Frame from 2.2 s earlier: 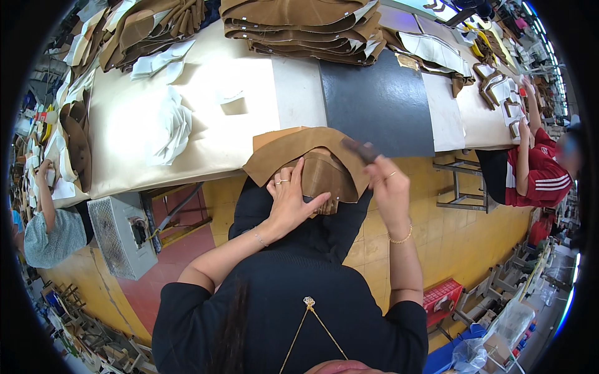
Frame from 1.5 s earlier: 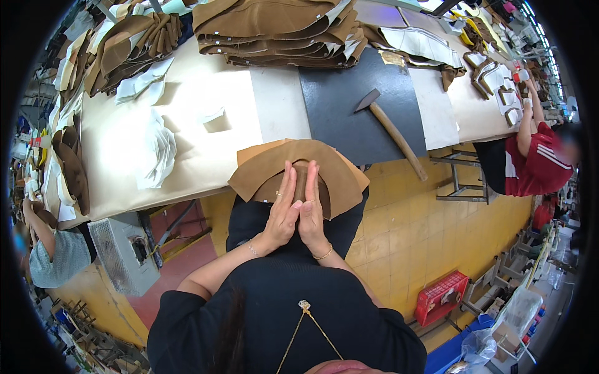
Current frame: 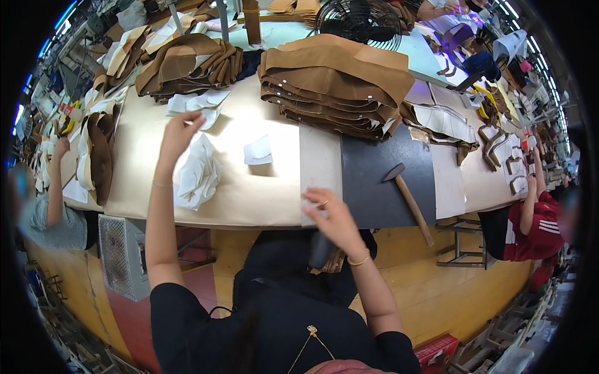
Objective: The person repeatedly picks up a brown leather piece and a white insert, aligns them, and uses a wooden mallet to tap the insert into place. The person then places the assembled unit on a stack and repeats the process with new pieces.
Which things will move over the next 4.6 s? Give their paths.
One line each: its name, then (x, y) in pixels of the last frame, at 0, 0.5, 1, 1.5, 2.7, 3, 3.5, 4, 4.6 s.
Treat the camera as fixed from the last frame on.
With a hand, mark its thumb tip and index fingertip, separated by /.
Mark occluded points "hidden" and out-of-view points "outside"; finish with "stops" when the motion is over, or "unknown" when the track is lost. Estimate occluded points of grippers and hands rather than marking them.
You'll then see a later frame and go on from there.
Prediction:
brown leather piece with white lining: hidden hidden hidden hidden (447, 132) (450, 137) (562, 177) (381, 196) (367, 196)
white insert: (258, 151) (261, 156) (87, 221) (110, 220) hidden hidden hidden hidden hidden
stack of white-lined leather pieces: (442, 124) (442, 124) (442, 124) (442, 124) (442, 124) (450, 138) (436, 139) (444, 144) (444, 144)
left hand: (208, 120)/(204, 113) (250, 146)/(250, 135) (90, 221)/(87, 217) (108, 217)/(103, 218) (443, 138)/(425, 118) (431, 141)/(429, 137) (406, 146)/(400, 128) (348, 138)/(352, 159) (323, 158)/(316, 158)
right hand: (308, 206)/(308, 193) (297, 215)/(298, 206) (298, 215)/(298, 207) (308, 207)/(307, 201) (456, 129)/(455, 128) (460, 136)/(459, 137) (574, 183)/(571, 182) (401, 207)/(402, 202) (420, 236)/(427, 233)

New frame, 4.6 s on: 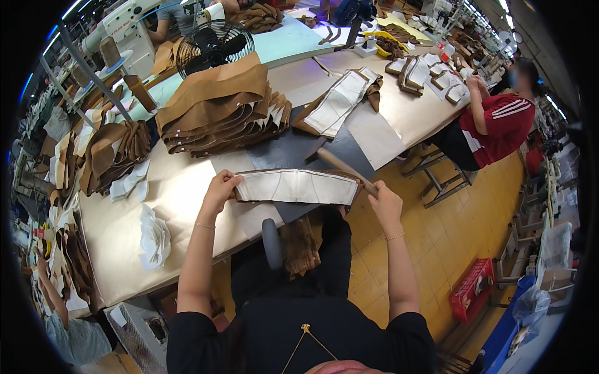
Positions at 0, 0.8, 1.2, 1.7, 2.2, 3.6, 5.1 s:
wooden-handled hammer: (351, 173) (360, 224) (358, 201) (361, 197) (358, 189) (335, 195) (315, 203)
brown leather piece with white lining: (298, 186) (286, 199) (298, 187) (295, 187) (294, 187) (301, 189) (294, 196)
left hand: (242, 176)/(237, 179) (331, 184)/(330, 173) (340, 170)/(339, 163) (341, 169)/(337, 169) (333, 173)/(333, 169) (311, 178)/(312, 172) (293, 180)/(295, 178)
right hand: (370, 193)/(376, 187) (359, 203)/(365, 189) (356, 180)/(362, 165) (357, 172)/(363, 159) (354, 171)/(361, 157) (330, 178)/(338, 161) (310, 192)/(316, 176)

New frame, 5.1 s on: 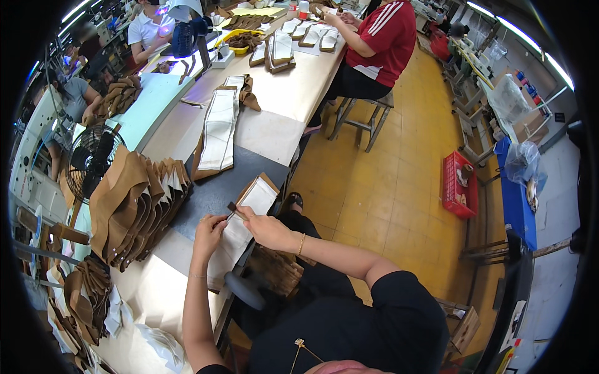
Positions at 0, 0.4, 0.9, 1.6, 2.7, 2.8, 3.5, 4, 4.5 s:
wooden-handled hammer: (257, 227) (255, 227) (260, 225) (249, 232) (268, 221) (270, 219) (266, 229) (263, 232) (259, 240)
brown leather piece with white lining: (237, 234) (239, 226) (241, 228) (239, 225) (251, 215) (249, 218) stops
left hand: (226, 221)/(227, 218) (228, 223)/(229, 220) (230, 226)/(229, 224) (227, 234)/(225, 232) (240, 215)/(238, 210) (238, 217)/(235, 210) (235, 224)/(233, 219) (229, 232)/(229, 229) (229, 238)/(227, 235)
right hand: (245, 223)/(241, 206) (241, 221)/(237, 203) (241, 218)/(236, 198) (235, 228)/(229, 208) (246, 210)/(243, 191) (248, 208)/(245, 192) (247, 220)/(244, 205) (243, 226)/(238, 209) (239, 234)/(233, 216)

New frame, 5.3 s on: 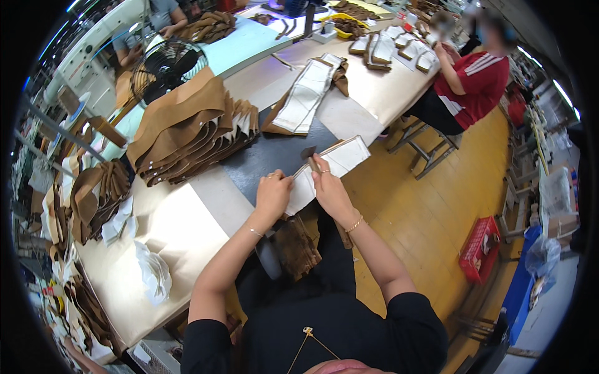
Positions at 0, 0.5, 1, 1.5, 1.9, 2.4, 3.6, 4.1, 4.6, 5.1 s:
wooden-handled hammer: (327, 192) (320, 206) (319, 208) (312, 213) (307, 218) (304, 226) (264, 175) stops
left hand: (292, 184)/(290, 181) (290, 186)/(289, 182) (284, 192)/(284, 188) (283, 199)/(281, 194) (276, 207)/(276, 204) (275, 212)/(273, 210) (140, 346)/(136, 351) (147, 364)/(148, 372) (143, 354)/(141, 361) (139, 351)/(137, 354)
right hand: (315, 172)/(317, 155) (306, 187)/(310, 169) (304, 194)/(306, 175) (298, 197)/(301, 175) (293, 204)/(294, 183) (290, 215)/(291, 193) outside unknown

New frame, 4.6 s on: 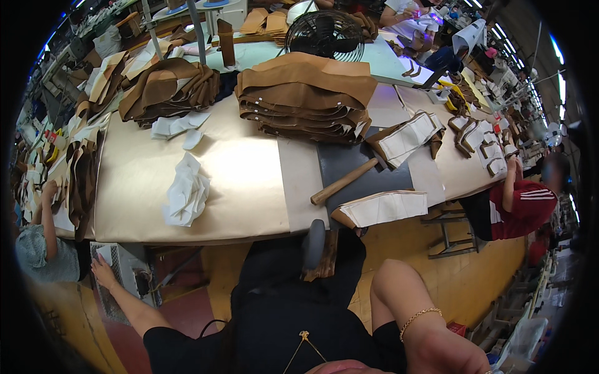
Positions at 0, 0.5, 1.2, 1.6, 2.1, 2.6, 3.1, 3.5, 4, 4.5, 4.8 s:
brown leather piece with white lining: (381, 209) (381, 209) (381, 209) (381, 209) (381, 209) (381, 209) (381, 209) (394, 203) (373, 201) (404, 153) (364, 199)
white insert: (103, 255) (103, 256) (105, 255) (88, 258) (106, 184) (270, 171) (335, 189) (399, 218) (421, 245) (430, 244) (384, 231)
left hand: (100, 254)/(93, 258) (98, 249)/(95, 250) (98, 250)/(97, 252) (80, 263)/(82, 263) (105, 195)/(107, 183) (248, 154)/(267, 155) (337, 184)/(335, 173) (368, 201)/(374, 201) (382, 208)/(385, 213) (404, 145)/(402, 135) (367, 218)/(368, 214)

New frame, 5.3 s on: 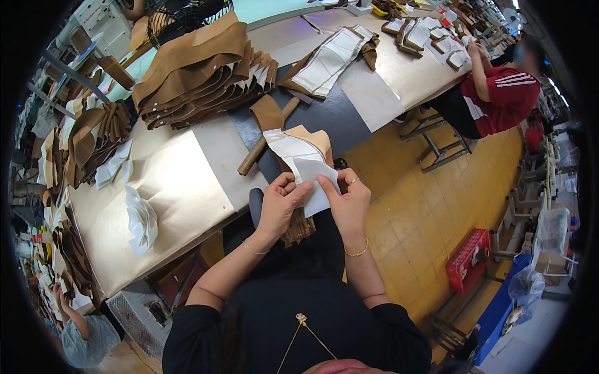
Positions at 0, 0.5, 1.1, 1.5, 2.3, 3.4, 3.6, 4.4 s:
brown leather piece with white lining: (299, 154) (300, 158) (306, 154) (307, 155) (308, 155) (316, 207) (319, 205) (333, 179)
white insert: (315, 184) (308, 186) (307, 187) (305, 188) (307, 192) (315, 208) (317, 204) (337, 174)
left hand: (307, 182)/(306, 176) (301, 182)/(299, 177) (303, 186)/(302, 178) (311, 184)/(312, 178) (310, 190)/(309, 176) (308, 208)/(305, 195) (313, 201)/(303, 194) (314, 169)/(313, 161)
right hand: (320, 178)/(329, 180) (339, 173)/(339, 175) (330, 171)/(330, 181) (329, 172)/(329, 183) (328, 185)/(342, 178) (320, 197)/(332, 188) (327, 192)/(339, 184) (366, 159)/(369, 152)

